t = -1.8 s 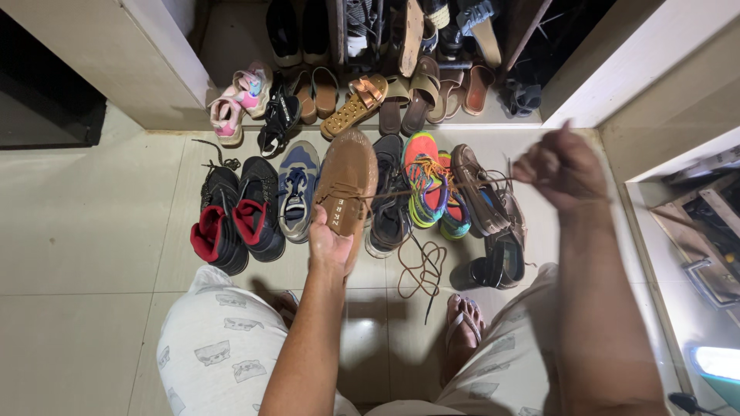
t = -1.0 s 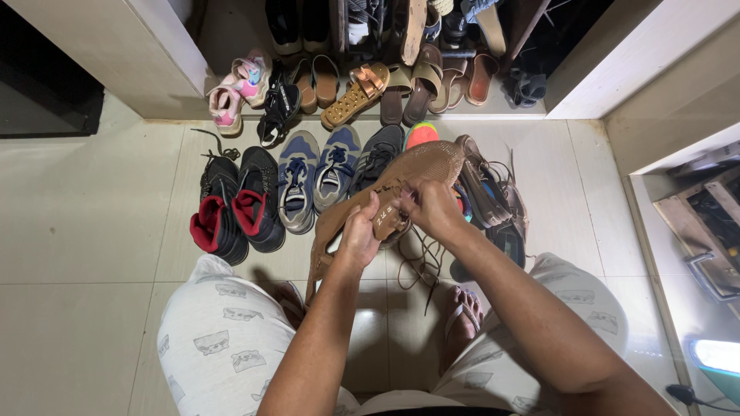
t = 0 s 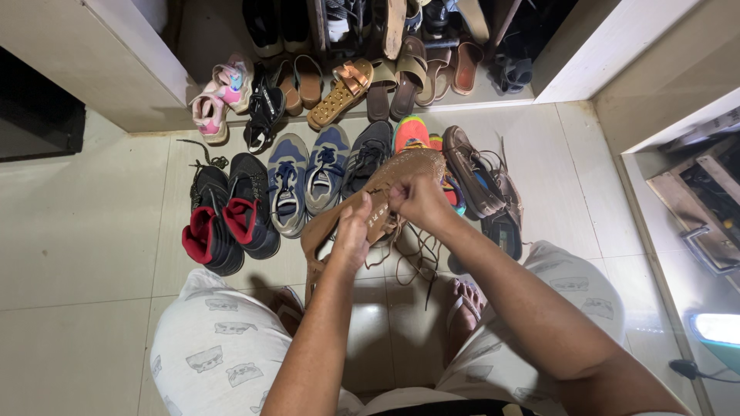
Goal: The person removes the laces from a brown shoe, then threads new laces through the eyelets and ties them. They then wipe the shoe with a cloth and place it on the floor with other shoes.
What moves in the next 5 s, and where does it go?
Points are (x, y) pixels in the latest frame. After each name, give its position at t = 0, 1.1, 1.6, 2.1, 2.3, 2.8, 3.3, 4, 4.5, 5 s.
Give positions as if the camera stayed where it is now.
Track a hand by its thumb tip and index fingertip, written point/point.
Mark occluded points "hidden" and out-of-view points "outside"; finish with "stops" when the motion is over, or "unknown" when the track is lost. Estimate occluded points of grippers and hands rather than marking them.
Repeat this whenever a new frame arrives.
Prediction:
brown leather shoe: (376, 199) (364, 203) (368, 203) (370, 197) (367, 202) (376, 213) (378, 222) (381, 227) (371, 195) (369, 195)
brown shoelace: (390, 202) (392, 207) (397, 208) (396, 208) (397, 201) (445, 173) (418, 199) (394, 224) (386, 200) (381, 201)
left hand: (365, 197)/(355, 207) (386, 208)/(375, 218) (392, 210)/(380, 219) (381, 205)/(379, 202) (377, 208)/(375, 205) (368, 221)/(355, 212) (372, 225)/(368, 219) (385, 224)/(384, 207) (368, 205)/(365, 190) (361, 205)/(356, 193)
right hand: (394, 199)/(396, 196) (395, 205)/(398, 200) (397, 203)/(404, 205) (402, 182)/(398, 189) (409, 170)/(406, 173) (500, 109)/(507, 108) (465, 126)/(460, 118) (394, 205)/(388, 201) (389, 207)/(392, 193) (393, 202)/(390, 198)

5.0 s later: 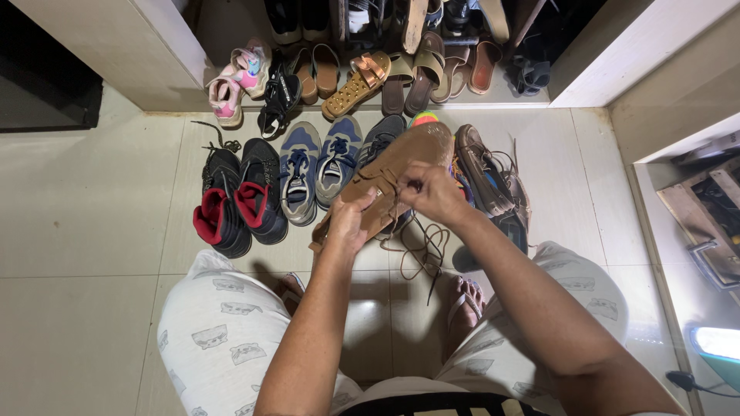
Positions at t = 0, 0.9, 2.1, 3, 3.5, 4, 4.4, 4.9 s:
brown leather shoe: (382, 185) (387, 185) (369, 180) (384, 181) (387, 194) (394, 184) (396, 185) (387, 210)
brown shoelace: (393, 191) (399, 184) (408, 175) (419, 188) (406, 193) (408, 187) (410, 204) (415, 208)
left hand: (373, 194)/(368, 182) (372, 194)/(370, 188) (352, 190)/(354, 180) (357, 179)/(366, 184) (382, 186)/(360, 197) (373, 182)/(383, 184) (397, 196)/(390, 185) (392, 209)/(386, 197)
right hand: (405, 192)/(403, 188) (416, 171)/(422, 189) (477, 175)/(476, 175) (487, 184)/(494, 175) (403, 179)/(408, 167) (415, 172)/(417, 164) (408, 187)/(410, 183) (407, 174)/(404, 164)

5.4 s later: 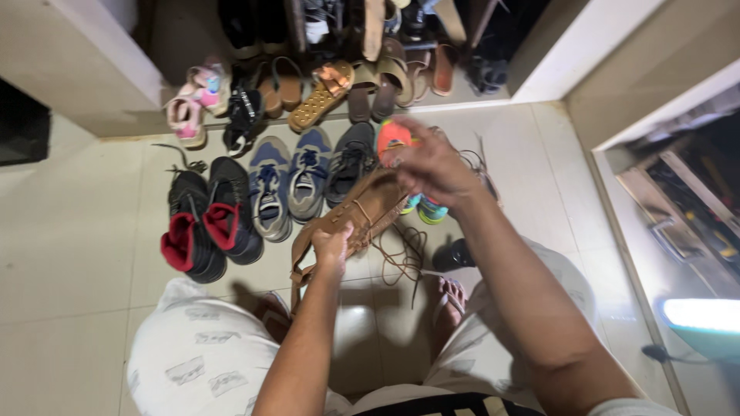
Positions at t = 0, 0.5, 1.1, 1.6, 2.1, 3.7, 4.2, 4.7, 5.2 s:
brown leather shoe: (356, 217) (347, 222) (333, 214) (352, 211) (357, 211) (338, 233) (333, 231) (326, 231) (336, 223)
brown shoelace: (370, 208) (378, 209) (396, 168) (380, 219) (377, 203) (496, 154) (487, 150) (472, 143) (461, 150)
left hand: (349, 223)/(326, 228) (345, 225)/(323, 229) (332, 216)/(319, 210) (362, 214)/(352, 207) (350, 205)/(330, 218) (320, 230)/(314, 237) (314, 231)/(312, 233) (309, 230)/(309, 231) (316, 223)/(318, 224)
right hand: (403, 152)/(393, 113) (443, 153)/(441, 149) (485, 145)/(464, 126) (374, 201)/(373, 187) (379, 189)/(380, 191) (671, 76)/(693, 76) unknown

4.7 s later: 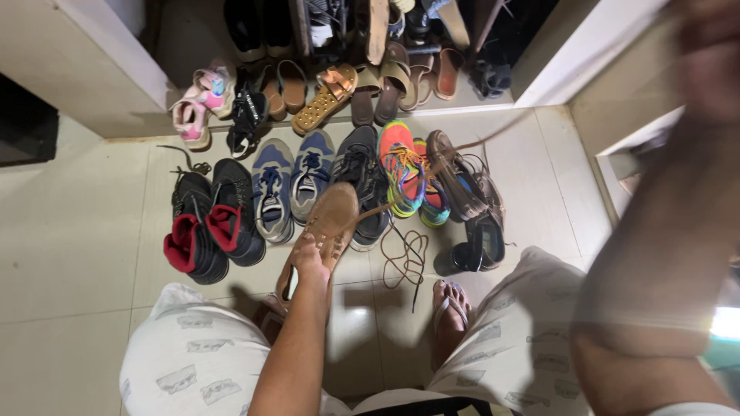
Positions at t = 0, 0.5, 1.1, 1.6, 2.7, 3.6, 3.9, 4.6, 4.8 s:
brown leather shoe: (326, 231) (336, 223) (334, 225) (332, 227) (300, 196) (309, 216) (355, 257) (351, 256) (353, 249)
brown shoelace: (474, 144) (464, 152) (435, 192) (408, 241) (396, 236) (380, 217) (394, 225) (432, 166) (457, 132)
brown shoelace: (405, 259) (405, 259) (405, 259) (405, 259) (405, 259) (384, 225) (398, 230) (434, 173) (460, 142)
dark grey sneaker: (371, 208) (371, 208) (371, 208) (371, 208) (359, 191) (377, 163) stops
left hand: (309, 231)/(309, 232) (316, 224)/(318, 225) (316, 225)/(321, 223) (310, 228)/(321, 228) (282, 217)/(291, 208) (290, 234)/(298, 220) (333, 264)/(341, 257) (336, 261)/(342, 256) (344, 259)/(349, 253)
right hand: outside/(684, 1) (479, 90)/(488, 83) (442, 151)/(433, 147) (442, 208)/(431, 206) (348, 234)/(348, 234) (384, 228)/(394, 223) (385, 267)/(390, 247) (461, 152)/(461, 156) (506, 127)/(504, 130)

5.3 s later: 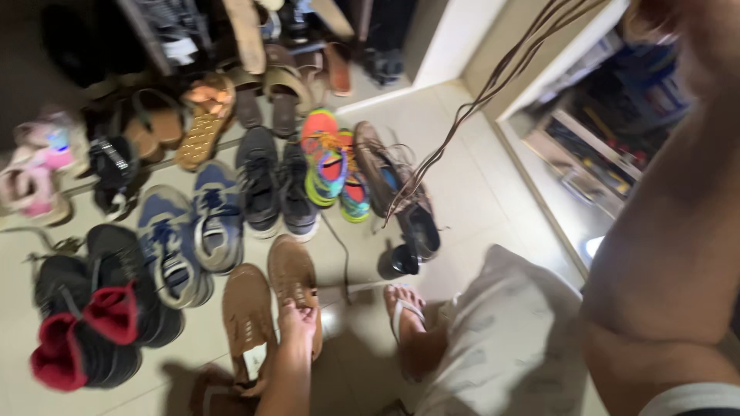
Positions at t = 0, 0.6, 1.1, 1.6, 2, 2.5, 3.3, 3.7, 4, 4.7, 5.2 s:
brown leather shoe: (295, 289) (309, 292) (354, 247) (396, 206) (389, 221) (298, 241) (286, 254) (266, 269) (287, 244) (229, 253) (244, 243)
brown shoelace: (480, 98) (651, 111) (489, 246) (459, 248) stops
brown shoelace: (476, 102) (643, 116) (485, 247) (459, 248) stops
off-white cloth: hidden (502, 325) (502, 325) (518, 338) (571, 212) (280, 260) (314, 182) (222, 320) (229, 273) (237, 246) (247, 192)
left hand: (287, 292)/(295, 291) (273, 306)/(277, 305) (283, 273)/(296, 260) (321, 243)/(333, 230) (344, 231)/(359, 222) (286, 256)/(301, 240) (305, 257)/(314, 256) (286, 258)/(300, 253) (296, 256)/(311, 254) (235, 259)/(272, 239) (261, 257)/(271, 245)
right hand: outside (680, 84)/(684, 92) (503, 243)/(516, 237) (482, 345)/(484, 340) (563, 205)/(565, 193) (296, 265)/(291, 260) (345, 185)/(335, 179) (274, 287)/(260, 288) (282, 258)/(271, 260) (270, 272)/(263, 258) (281, 210)/(280, 182)

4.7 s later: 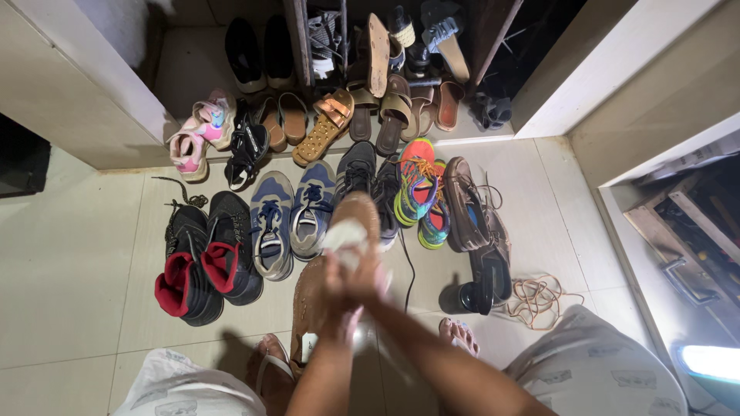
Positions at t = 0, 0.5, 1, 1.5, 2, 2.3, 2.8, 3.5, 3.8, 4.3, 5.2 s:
brown leather shoe: (353, 243) (344, 239) (325, 242) (312, 243) (359, 302) (366, 336) stops
brown leather shoe: (308, 314) (308, 314) (308, 314) (308, 314) (308, 314) (308, 314) (313, 314) (340, 299) (354, 280) (359, 265) (327, 268)
off-white cloth: (346, 239) (372, 195) (409, 256) (407, 308) (407, 257) (384, 277) (389, 291) (382, 260) (336, 283) (446, 205) (340, 243)
left hand: (327, 251)/(360, 242) (339, 256)/(350, 248) (326, 251)/(334, 237) (308, 243)/(325, 236) (370, 295)/(384, 305) (346, 321)/(352, 340) (303, 319)/(310, 336) (356, 297)/(356, 294) (360, 285)/(359, 276) (356, 284)/(357, 274) (350, 276)/(353, 270)
right hand: (345, 272)/(343, 257) (371, 218)/(376, 193) (398, 267)/(396, 246) (407, 325)/(408, 301) (419, 264)/(417, 246) (393, 274)/(391, 258) (390, 281)/(390, 271) (386, 260)/(388, 242) (349, 290)/(345, 278) (428, 222)/(439, 200) (358, 260)/(336, 249)

